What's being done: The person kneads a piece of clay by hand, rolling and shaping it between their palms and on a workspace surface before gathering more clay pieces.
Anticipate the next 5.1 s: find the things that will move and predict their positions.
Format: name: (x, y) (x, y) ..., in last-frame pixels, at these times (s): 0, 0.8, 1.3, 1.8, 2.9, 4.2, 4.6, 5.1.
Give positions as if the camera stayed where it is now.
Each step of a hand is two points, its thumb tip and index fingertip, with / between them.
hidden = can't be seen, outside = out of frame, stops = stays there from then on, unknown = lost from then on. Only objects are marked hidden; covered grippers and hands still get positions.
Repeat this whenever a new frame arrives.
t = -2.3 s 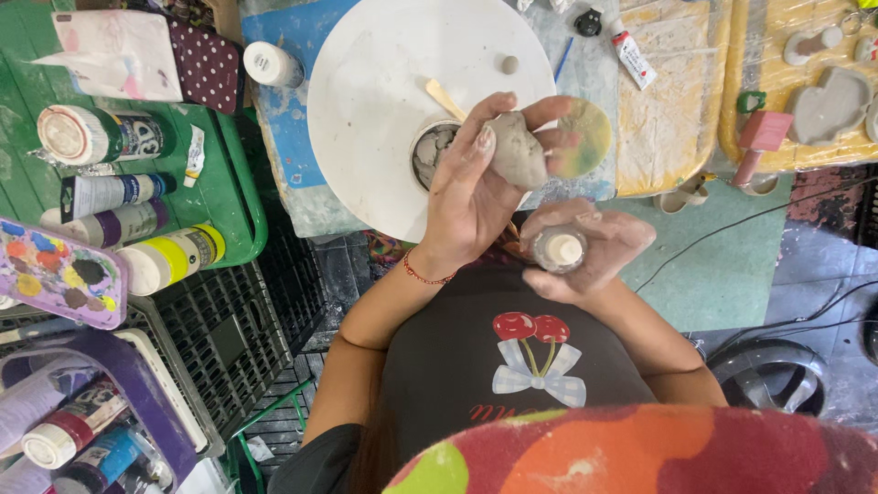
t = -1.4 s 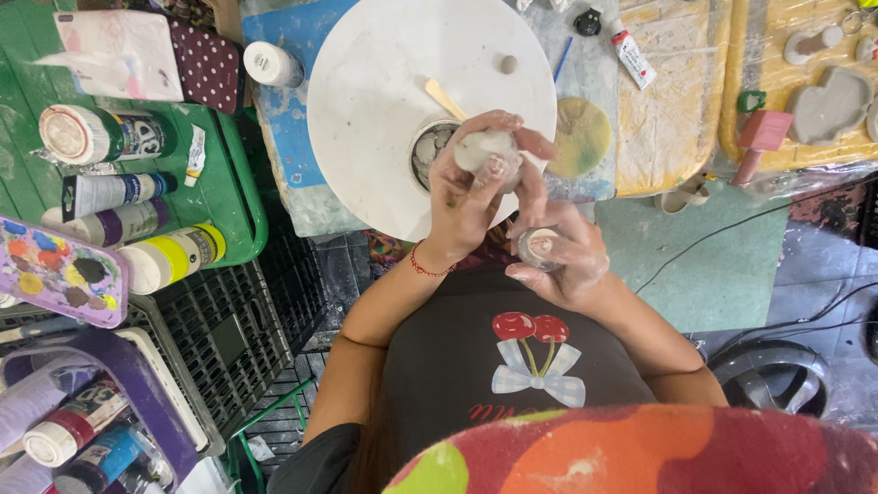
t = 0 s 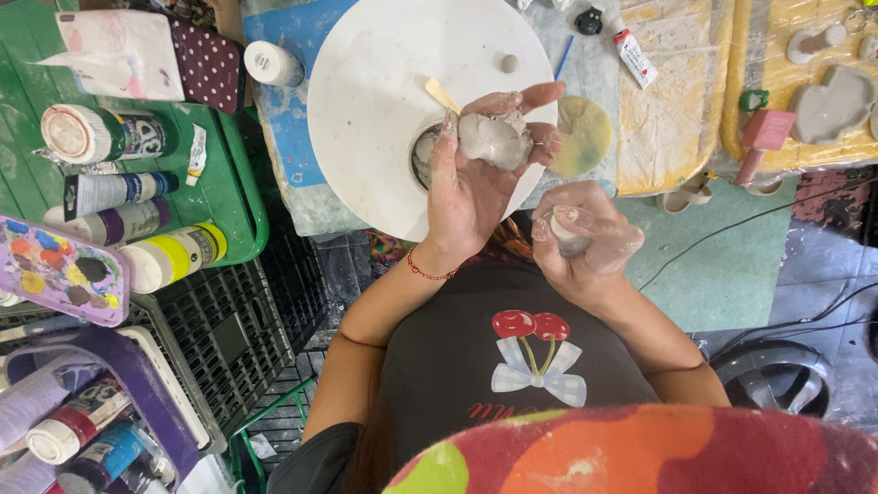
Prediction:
grey clay lump: (494, 140) (499, 155) (496, 162) (489, 172) hidden (451, 265) (428, 292) (485, 293)
small clear spray bottle: (567, 229) (534, 259) (575, 232) (636, 65) (603, 62) stops
left hand: (446, 118)/(510, 113) (486, 136)/(531, 109) (494, 155)/(525, 128) (510, 166)/(534, 139) (370, 144)/(449, 64) (432, 251)/(450, 158) (387, 309)/(379, 235) (481, 321)/(452, 277)
right hand: (538, 220)/(581, 211) (505, 265)/(517, 257) (538, 246)/(608, 211) (603, 76)/(667, 40) (439, 179)/(398, 118) (516, 384)/(436, 227) (439, 294)/(459, 240) (487, 300)/(467, 262)

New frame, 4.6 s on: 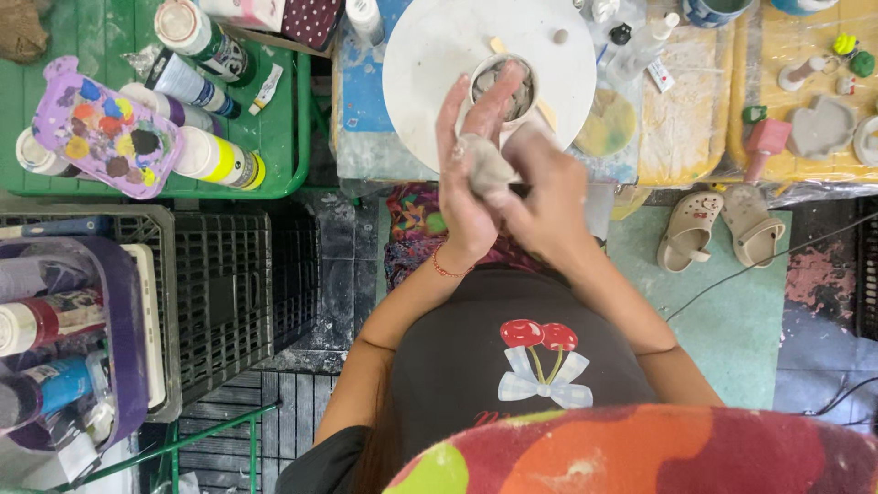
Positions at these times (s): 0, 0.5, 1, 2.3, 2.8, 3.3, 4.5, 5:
grey clay lump: (487, 167) (536, 176) (543, 150) (536, 149) (528, 144) (526, 153) (522, 161) (499, 150)
left hand: (462, 146)/(469, 82) (538, 177)/(511, 155) (528, 150)/(531, 149) (547, 160)/(557, 134) (522, 137)/(533, 118) (500, 182)/(539, 130) (518, 163)/(527, 157) (477, 149)/(501, 136)
right hand: (491, 186)/(514, 145) (538, 180)/(517, 168) (568, 167)/(544, 150) (557, 173)/(568, 161) (555, 172)/(560, 139) (508, 207)/(559, 161) (509, 183)/(517, 161) (505, 179)/(499, 148)

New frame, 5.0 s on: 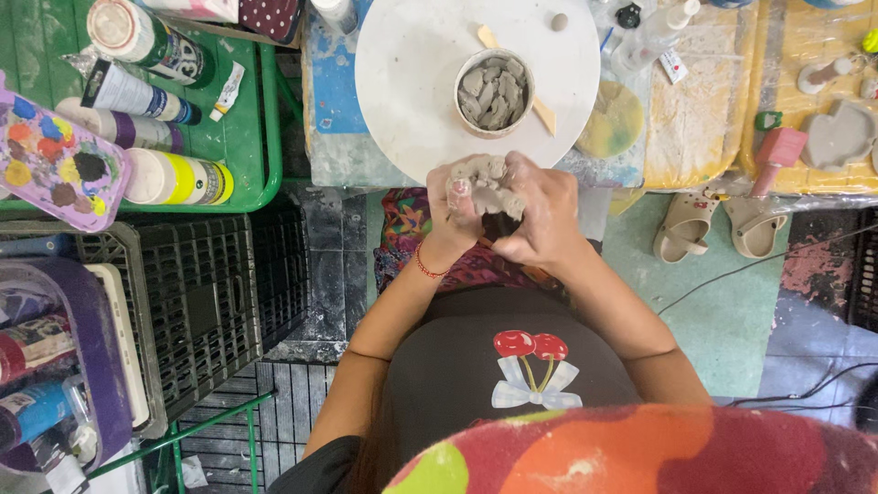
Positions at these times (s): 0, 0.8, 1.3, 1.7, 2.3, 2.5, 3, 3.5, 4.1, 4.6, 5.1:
grey clay lump: (490, 185) (491, 182) (499, 180) (493, 166) (499, 157) (506, 161) (524, 184) (520, 172) (515, 183) (491, 177) (519, 186)
left hand: (466, 185)/(493, 163) (469, 196)/(498, 159) (487, 173)/(508, 171) (468, 163)/(498, 169) (506, 166)/(523, 159) (494, 165)/(521, 160) (517, 198)/(528, 184) (506, 188)/(522, 156) (510, 209)/(519, 159) (501, 201)/(513, 190) (525, 208)/(531, 185)
right hand: (497, 226)/(490, 183) (469, 203)/(488, 171) (495, 191)/(489, 174) (482, 192)/(483, 164) (526, 186)/(519, 204) (538, 186)/(534, 184) (537, 196)/(548, 174) (544, 234)/(555, 126) (525, 216)/(566, 130) (556, 255)/(538, 152) (560, 212)/(557, 217)

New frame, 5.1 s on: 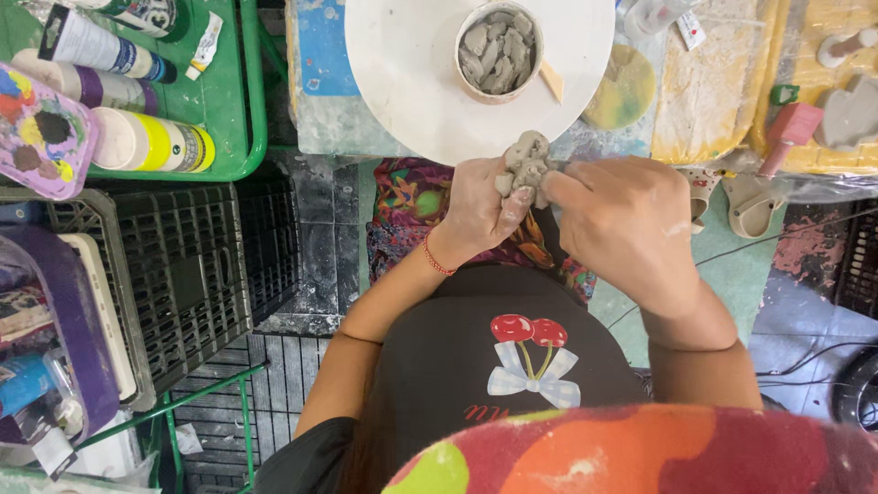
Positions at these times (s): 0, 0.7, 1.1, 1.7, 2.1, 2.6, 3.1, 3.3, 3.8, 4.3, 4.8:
grey clay lump: (525, 166) (544, 184) (546, 202) (524, 168) (489, 189) (508, 183) (510, 160) (499, 157) (495, 177) (564, 172) (616, 166)
left hand: (532, 190)/(537, 164) (543, 212)/(557, 183) (526, 234)/(562, 200) (485, 127)/(553, 123) (471, 115)/(491, 178) (464, 126)/(508, 162) (506, 130)/(534, 88) (514, 134)/(537, 108) (489, 130)/(487, 190) (452, 173)/(547, 90) (412, 113)/(507, 50)
right hand: (570, 195)/(567, 202) (545, 205)/(523, 150) (515, 235)/(517, 158) (525, 214)/(638, 118) (574, 219)/(599, 117) (538, 231)/(583, 132) (591, 207)/(632, 122) (599, 208)/(627, 128) (541, 234)/(605, 135) (576, 197)/(572, 119) (716, 138)/(634, 186)

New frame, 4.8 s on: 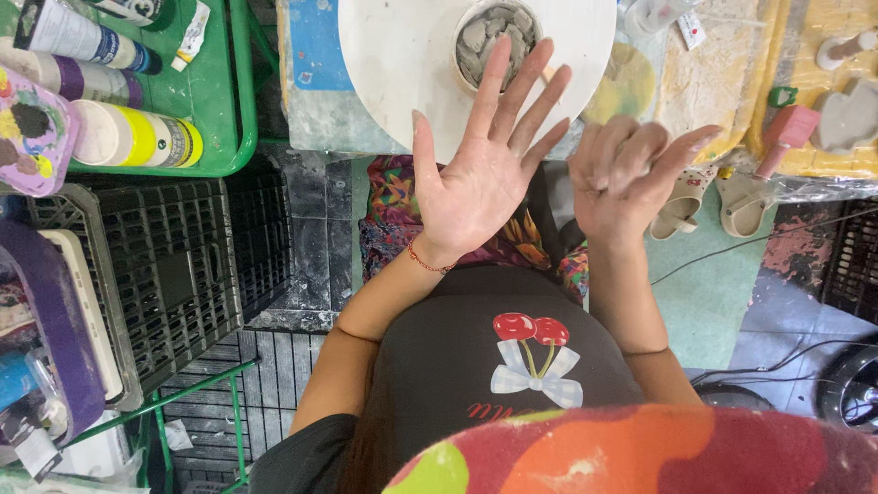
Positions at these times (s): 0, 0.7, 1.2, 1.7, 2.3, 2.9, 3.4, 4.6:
grey clay lump: (613, 165) (481, 169) hidden hidden (416, 30) outside outside outside
left hand: (408, 109)/(505, 45) (434, 120)/(499, 67) (420, 213)/(414, 86) (371, 123)/(390, 0) (345, 140)/outside unknown
right hand: (712, 137)/(630, 185) (504, 188)/(522, 105) (411, 261)/(431, 138) (384, 206)/(425, 99) outside unknown

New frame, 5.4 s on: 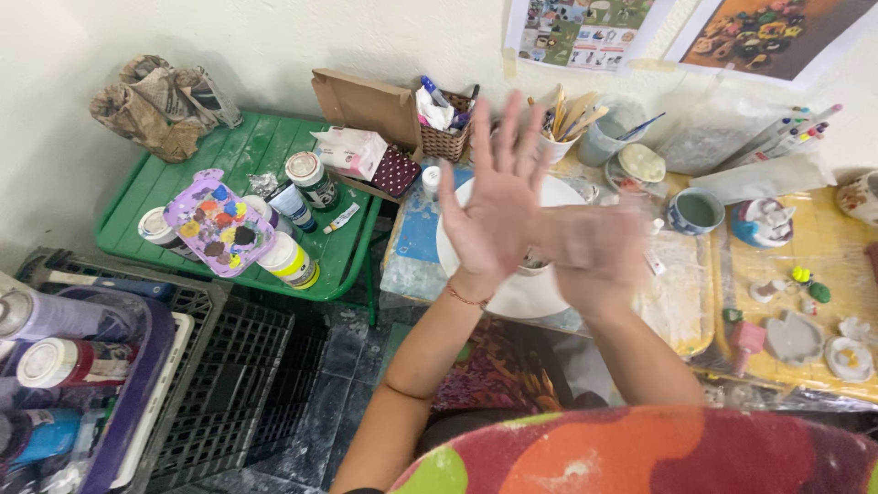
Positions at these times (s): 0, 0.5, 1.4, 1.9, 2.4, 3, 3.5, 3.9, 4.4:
grey clay lump: (518, 227) (506, 234) (535, 255) hidden hidden (547, 298) (503, 284) (512, 284) (524, 283)
left hand: (434, 161)/(478, 98) (433, 161)/(466, 100) (470, 172)/(501, 141) (456, 165)/(497, 112) (400, 204)/(408, 134) (575, 301)/(531, 197) (445, 236)/(492, 164) (442, 251)/(446, 159) (457, 279)/(491, 184)
right hand: (626, 205)/(604, 256) (494, 253)/(504, 221) (602, 187)/(575, 237) (586, 216)/(557, 267) (611, 235)/(579, 276) (571, 239)/(576, 172) (499, 257)/(488, 191) (480, 277)/(466, 226) (553, 255)/(553, 170)

